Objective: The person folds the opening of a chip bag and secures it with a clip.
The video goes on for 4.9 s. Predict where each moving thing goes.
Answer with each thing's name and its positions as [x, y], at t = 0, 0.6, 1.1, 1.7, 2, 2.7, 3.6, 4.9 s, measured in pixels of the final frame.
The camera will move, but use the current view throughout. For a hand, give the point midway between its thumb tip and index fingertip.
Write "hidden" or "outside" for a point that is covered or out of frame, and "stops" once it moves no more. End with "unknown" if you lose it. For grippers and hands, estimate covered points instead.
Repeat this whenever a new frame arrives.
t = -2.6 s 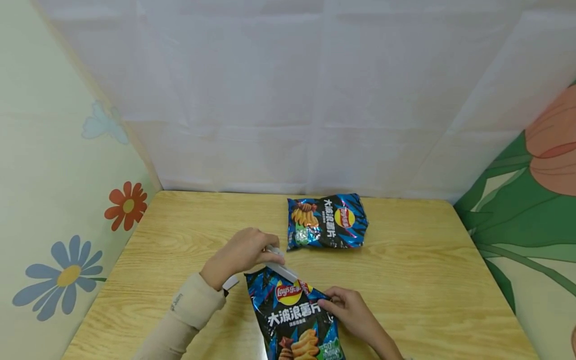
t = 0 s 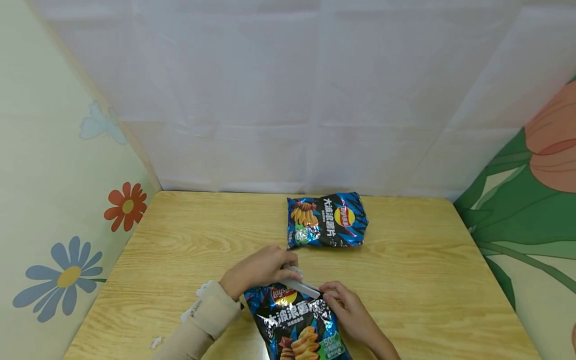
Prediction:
blue and black chip bag: [296, 321] [302, 323] [303, 323] [305, 324] [305, 325] [303, 324] [312, 314] [360, 295]
white bag clip: [294, 283] [297, 286] [297, 285] [300, 286] [303, 285] [307, 282] [318, 268] [373, 255]
left hand: [307, 280] [310, 281] [307, 282] [310, 283] [313, 282] [321, 276] [290, 255] [283, 244]
right hand: [331, 292] [336, 293] [335, 293] [322, 293] [325, 293] [325, 290] [340, 284] [393, 270]

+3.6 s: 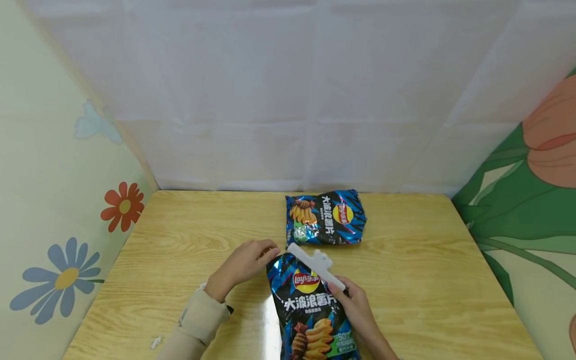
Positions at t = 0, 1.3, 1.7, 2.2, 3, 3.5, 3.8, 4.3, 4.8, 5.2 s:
blue and black chip bag: [311, 311] [359, 292] [377, 290] [393, 286] [408, 279] stops
white bag clip: [317, 266] [371, 252] [389, 249] [407, 246] [422, 242] [420, 242] stops
left hand: [288, 253] [281, 242] [284, 240] [287, 238] [302, 232] [311, 232] [312, 233] [311, 237] [310, 240] [310, 244]
right hand: [339, 281] [391, 267] [411, 264] [427, 261] [445, 256] [444, 256] [445, 255] [443, 257] [444, 254] [428, 249]

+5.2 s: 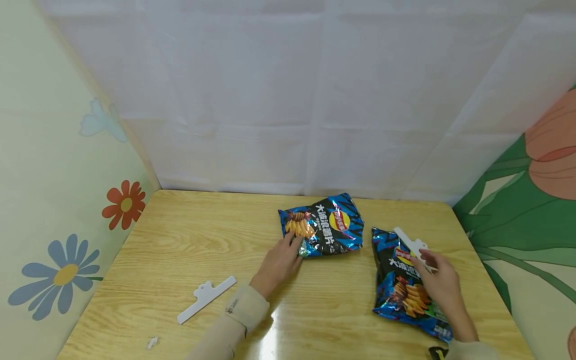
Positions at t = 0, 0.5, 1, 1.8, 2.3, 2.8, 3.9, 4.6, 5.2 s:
blue and black chip bag: [321, 227] [322, 230] [321, 232] [324, 239] [325, 242] [325, 246] [325, 252] [324, 260] [320, 266]
left hand: [311, 248] [311, 251] [312, 254] [314, 263] [315, 268] [317, 274] [310, 266] [309, 250] [308, 249]
right hand: [429, 256] [403, 252] [390, 249] [370, 253] [368, 255] [367, 255] [364, 258] [358, 262] [355, 266]

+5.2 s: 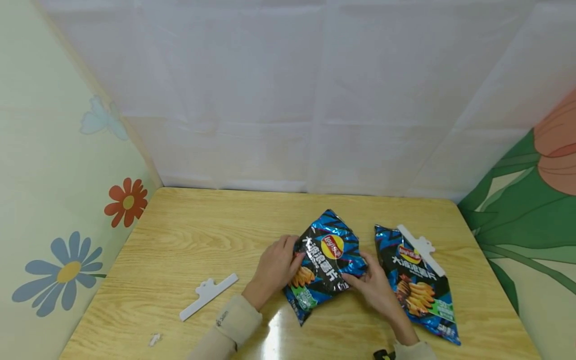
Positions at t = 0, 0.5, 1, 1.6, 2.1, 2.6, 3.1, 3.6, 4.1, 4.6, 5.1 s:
blue and black chip bag: [321, 264] [317, 270] [312, 276] [307, 280] [303, 285] [301, 287] [300, 290] [296, 294] [296, 296] [295, 301] [295, 307]
left hand: [310, 247] [309, 243] [302, 245] [295, 250] [290, 257] [286, 258] [284, 248] [286, 243] [298, 246] [302, 252] [302, 260]
right hand: [357, 264] [351, 266] [349, 265] [351, 259] [348, 259] [344, 260] [341, 260] [336, 263] [335, 264] [332, 267] [331, 270]

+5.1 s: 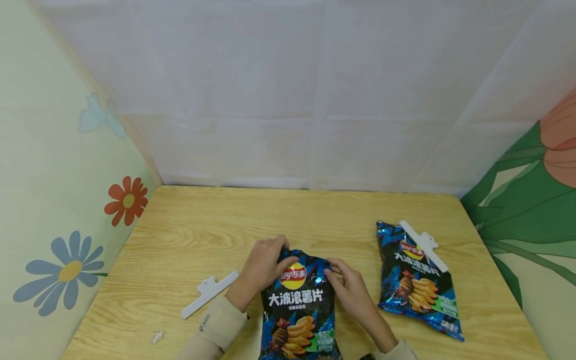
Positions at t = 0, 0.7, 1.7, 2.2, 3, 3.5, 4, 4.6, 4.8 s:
left hand: [303, 257] [305, 255] [302, 264] [302, 262] [306, 264] [309, 266] [309, 268] [295, 261] [289, 260]
right hand: [333, 267] [334, 272] [335, 280] [328, 275] [326, 275] [317, 273] [317, 276] stops

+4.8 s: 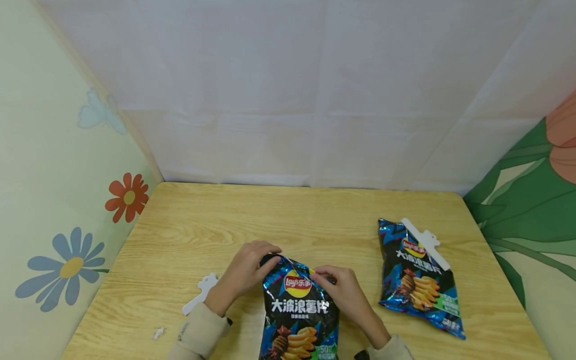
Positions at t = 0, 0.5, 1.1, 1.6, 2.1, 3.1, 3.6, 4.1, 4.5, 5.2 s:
white bag clip: [209, 289] [209, 289] [209, 289] [209, 289] [209, 289] [212, 288] [214, 287] [215, 285] [217, 282] [222, 272]
left hand: [290, 257] [274, 256] [251, 261] [237, 266] [225, 272] [216, 282] [218, 279] [223, 284] [224, 282] [229, 273]

